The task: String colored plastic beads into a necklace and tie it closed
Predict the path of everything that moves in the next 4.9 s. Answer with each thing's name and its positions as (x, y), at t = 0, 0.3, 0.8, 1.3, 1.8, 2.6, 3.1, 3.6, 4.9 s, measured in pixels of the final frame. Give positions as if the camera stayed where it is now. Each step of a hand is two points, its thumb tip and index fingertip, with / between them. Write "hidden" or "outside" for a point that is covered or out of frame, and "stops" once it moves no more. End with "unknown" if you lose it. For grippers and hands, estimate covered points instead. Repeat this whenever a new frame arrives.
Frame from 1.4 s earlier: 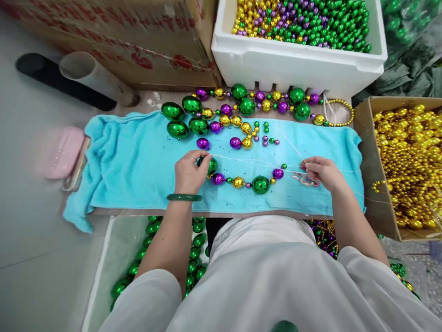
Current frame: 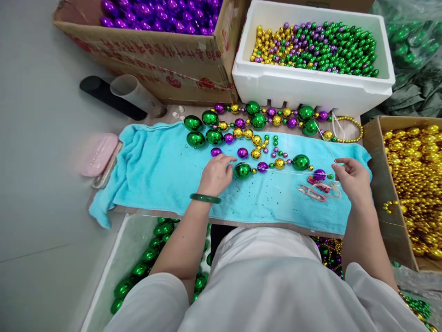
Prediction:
long threading needle: (325, 141) (301, 131) (280, 153) (270, 164) (270, 164) (279, 162) (263, 167) (258, 169) (256, 167)
small light purple bead: hidden hidden (266, 139) (240, 136) (242, 138) (289, 174) (279, 181) (273, 182) (268, 181)
medium gold bead: (256, 153) (256, 153) (256, 153) (256, 153) (256, 153) (244, 148) (236, 144) stops
left hand: (232, 166)/(237, 162) (269, 151)/(271, 154) (266, 139)/(269, 136) (238, 136)/(239, 133) (240, 138)/(239, 134) (261, 157)/(264, 151) (235, 137)/(233, 134) (234, 136)/(230, 141) (247, 144)/(221, 132)
right hand: (332, 166)/(334, 162) (316, 171)/(313, 170) (301, 184)/(298, 183) (289, 185)/(286, 187) (289, 184)/(287, 186) (293, 181)/(291, 181) (284, 187)/(282, 188) (278, 188)/(277, 189) (272, 187)/(270, 189)

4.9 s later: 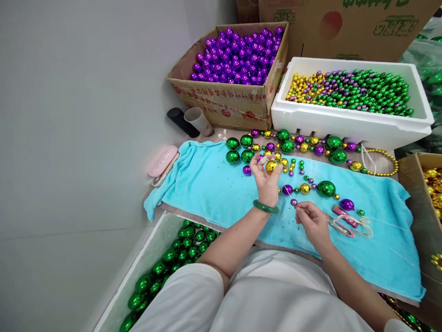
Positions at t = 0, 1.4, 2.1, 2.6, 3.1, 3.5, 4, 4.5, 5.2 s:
long threading needle: (284, 186) (292, 180) (300, 184) (312, 181) (301, 184) (298, 183) (295, 181) (282, 184) (277, 185)
small light purple bead: (294, 202) (301, 201) (310, 205) (320, 203) (314, 201) (312, 202) (307, 197) (299, 203) (295, 205)
medium gold bead: (272, 167) (291, 174) (306, 194) (316, 193) (306, 190) (304, 190) (301, 188) (291, 193) (287, 195)
small green bead: hidden hidden hidden hidden (285, 161) (281, 161) (294, 180) (284, 186) (280, 189)
medium purple bead: (247, 171) (247, 171) (247, 171) (247, 171) (247, 171) (247, 171) (250, 169) (253, 167) (259, 167)
left hand: (281, 165)/(260, 154) (296, 183)/(283, 160) (304, 177)/(308, 176) (301, 175)/(303, 172) (284, 163)/(287, 156) (280, 164)/(283, 156) (257, 169)/(257, 165) (250, 164)/(252, 161) (262, 169)/(256, 159)
right hand: (297, 208)/(295, 210) (303, 206)/(301, 205) (312, 208)/(310, 208) (321, 208)/(319, 208) (317, 208)/(316, 209) (316, 208)/(315, 210) (309, 202)/(308, 203) (302, 207)/(301, 210) (299, 209)/(298, 212)

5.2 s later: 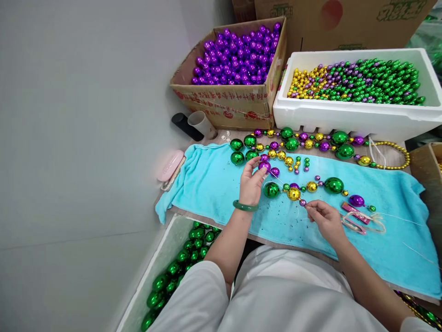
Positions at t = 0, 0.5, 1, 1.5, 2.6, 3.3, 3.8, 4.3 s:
long threading needle: (283, 184) (287, 183) (287, 183) (287, 183) (304, 184) (306, 167) (303, 170) (302, 179)
small light purple bead: (303, 203) (305, 200) (305, 201) (303, 202) hidden (309, 223) stops
medium gold bead: (294, 194) (296, 192) (298, 194) (297, 194) (304, 215) (308, 214) stops
medium purple bead: (264, 167) (276, 173) (278, 176) (278, 176) (303, 206) (317, 208) (319, 206) (321, 206)
left hand: (267, 169)/(260, 159) (281, 178)/(267, 159) (285, 182)/(271, 160) (285, 183)/(271, 161) (304, 184)/(306, 185) (292, 171)/(295, 171) (293, 169)/(296, 170) (280, 157)/(285, 153)
right hand: (307, 207)/(306, 210) (308, 206)/(307, 207) (308, 205)/(307, 207) (305, 205)/(304, 207) (309, 206)/(305, 199) (323, 201)/(320, 200) stops

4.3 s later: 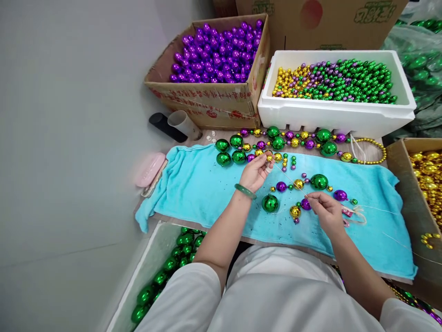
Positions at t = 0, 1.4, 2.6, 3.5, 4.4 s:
long threading needle: (288, 178) (286, 178) (274, 187) (280, 182) (283, 180)
small gold bead: (269, 158) hidden (294, 198) (298, 194) (302, 199)
large green bead: (239, 157) (237, 155) (251, 165) (255, 163) (291, 191)
left hand: (266, 157)/(270, 153) (250, 152)/(246, 144) (248, 161)/(251, 162) (250, 163)/(252, 161) (284, 181)/(289, 180)
right hand: (309, 199)/(306, 199) (304, 198)/(302, 198) (298, 204)/(296, 205) (302, 203)/(300, 204) (302, 205)/(305, 201)

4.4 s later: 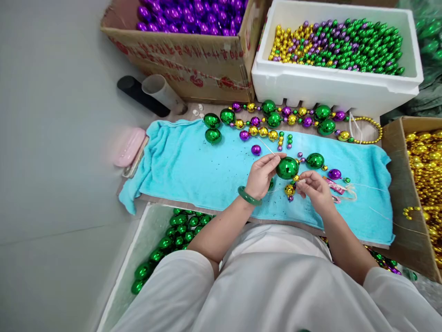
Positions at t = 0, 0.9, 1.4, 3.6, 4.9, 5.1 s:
partly strung bead necklace: (315, 160) (315, 160) (302, 166) (277, 169) stops
long threading needle: (278, 158) (315, 156) (362, 180) (357, 125) (326, 141) (323, 142)
small gold bead: (296, 178) hidden hidden (234, 194) stops
large green bead: (287, 168) (306, 192) (307, 205) (242, 200) stops
left hand: (280, 157)/(285, 156) (324, 158)/(328, 157) (316, 217)/(320, 200) unknown
right hand: (297, 182)/(300, 179) (311, 186)/(310, 187) (396, 186)/(390, 185) (348, 172)/(352, 166) (329, 173)/(330, 171) (329, 172)/(328, 171)

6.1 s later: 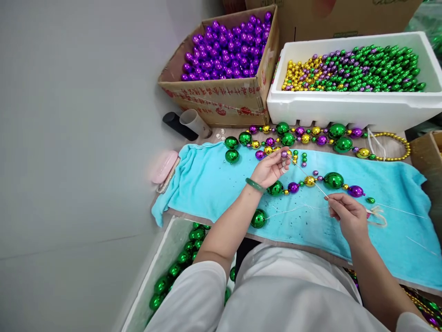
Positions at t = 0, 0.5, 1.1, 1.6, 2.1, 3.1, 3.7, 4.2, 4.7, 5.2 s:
long threading needle: (309, 179) (308, 179) (305, 177) (305, 178) (311, 172) (312, 176) (305, 176) (298, 179) stops
small light purple bead: (284, 154) (284, 156) (282, 154) (281, 155) (321, 188) (323, 191) (318, 192) (312, 193) stops
medium gold bead: (268, 149) (268, 149) hidden hidden hidden hidden (266, 149) (273, 154) (282, 160) (293, 170)
left hand: (282, 155)/(287, 149) (282, 157)/(286, 150) (284, 159)/(280, 148) (283, 160)/(279, 149) (272, 149)/(271, 144) (271, 152)/(271, 142) (266, 142)/(270, 143) (265, 143)/(276, 149) (283, 157)/(282, 153) (298, 172)/(298, 163)
right hand: (329, 199)/(326, 200) (328, 200)/(325, 201) (325, 201)/(323, 202) (325, 201)/(322, 202) (326, 196)/(323, 196) (327, 196)/(324, 196) (323, 197)/(320, 198) (318, 199)/(316, 202) stops

